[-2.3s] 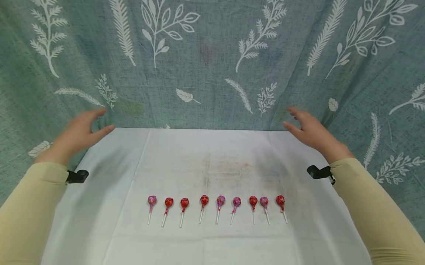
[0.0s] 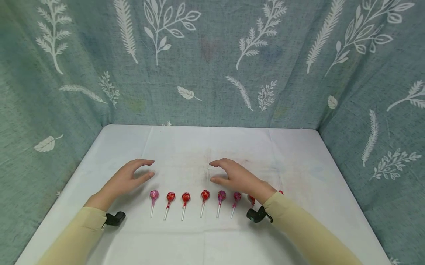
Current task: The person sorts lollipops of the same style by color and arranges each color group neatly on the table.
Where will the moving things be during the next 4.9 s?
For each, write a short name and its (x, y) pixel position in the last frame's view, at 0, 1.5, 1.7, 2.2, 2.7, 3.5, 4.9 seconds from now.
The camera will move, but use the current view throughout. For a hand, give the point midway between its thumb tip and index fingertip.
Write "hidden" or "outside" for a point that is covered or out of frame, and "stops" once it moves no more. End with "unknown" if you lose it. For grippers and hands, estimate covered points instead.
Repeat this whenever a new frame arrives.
red lollipop: (171, 198) (171, 198) (172, 198) (171, 185) (180, 158) (183, 139) (183, 140)
red lollipop: (186, 199) (185, 198) (185, 198) (186, 197) (185, 198) (185, 199) (191, 177)
left hand: (146, 168) (165, 196) (166, 197) (166, 183) (174, 157) (178, 137) (177, 137)
right hand: (203, 172) (177, 195) (177, 196) (177, 196) (178, 197) (178, 196) (184, 175)

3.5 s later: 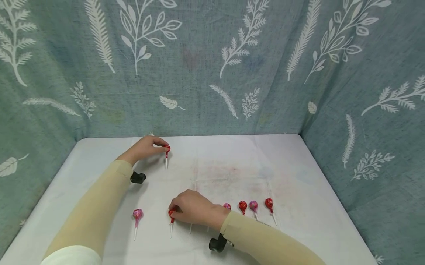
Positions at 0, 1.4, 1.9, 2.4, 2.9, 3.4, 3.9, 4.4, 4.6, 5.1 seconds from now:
red lollipop: (172, 215) (178, 191) (187, 175) (192, 162) (189, 156) (184, 152) stops
right hand: (164, 213) (170, 189) (179, 173) (183, 161) (180, 154) (175, 149) (172, 150) (172, 148) (175, 148) (190, 151)

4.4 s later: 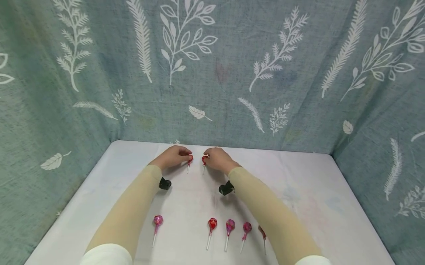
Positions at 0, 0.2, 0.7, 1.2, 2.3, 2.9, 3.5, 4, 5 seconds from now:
red lollipop: (212, 225) (212, 225) (212, 225) (212, 225) (212, 225) (212, 225) (213, 223) (213, 222) (219, 199)
left hand: (185, 155) (185, 155) (185, 154) (195, 164) (206, 203) (208, 215) (208, 219) (208, 221) (213, 197)
right hand: (196, 156) (200, 156) (215, 160) (232, 173) (257, 211) (255, 220) (254, 224) stops

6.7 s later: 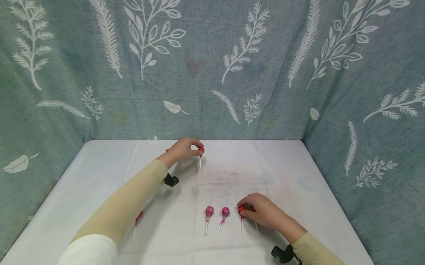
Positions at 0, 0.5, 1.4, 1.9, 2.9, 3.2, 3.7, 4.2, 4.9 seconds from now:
red lollipop: (241, 211) (241, 211) (241, 208) (246, 186) (247, 164) (242, 161) (232, 155) (219, 155) (213, 154)
right hand: (231, 209) (231, 209) (232, 205) (235, 184) (236, 163) (231, 159) (221, 154) (209, 153) (203, 151)

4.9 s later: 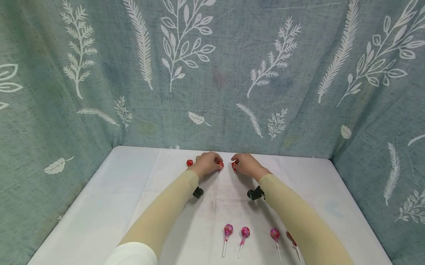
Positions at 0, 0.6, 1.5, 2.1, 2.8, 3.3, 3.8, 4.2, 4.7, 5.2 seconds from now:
red lollipop: (290, 237) (290, 237) (290, 237) (290, 237) (294, 232) (294, 232) (292, 213) (283, 197) (273, 183) (266, 174)
right hand: (224, 163) (232, 166) (264, 193) (282, 217) (281, 225) (281, 227) (280, 209) (272, 194) (262, 180) (255, 172)

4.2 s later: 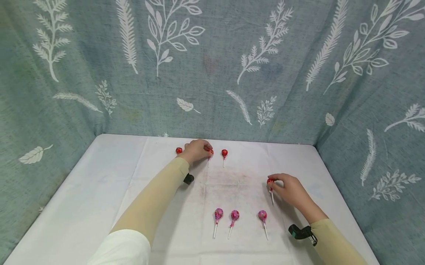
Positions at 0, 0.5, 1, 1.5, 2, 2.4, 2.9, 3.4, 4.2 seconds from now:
red lollipop: (270, 183) (261, 170) (254, 162) (245, 157) (239, 155) stops
left hand: (204, 152) (204, 153) (204, 153) (204, 153) (204, 153) (203, 153) (203, 153) (204, 152) (190, 157)
right hand: (260, 181) (250, 167) (244, 160) (234, 155) (228, 152) (226, 152) (226, 152) (226, 152) (218, 164)

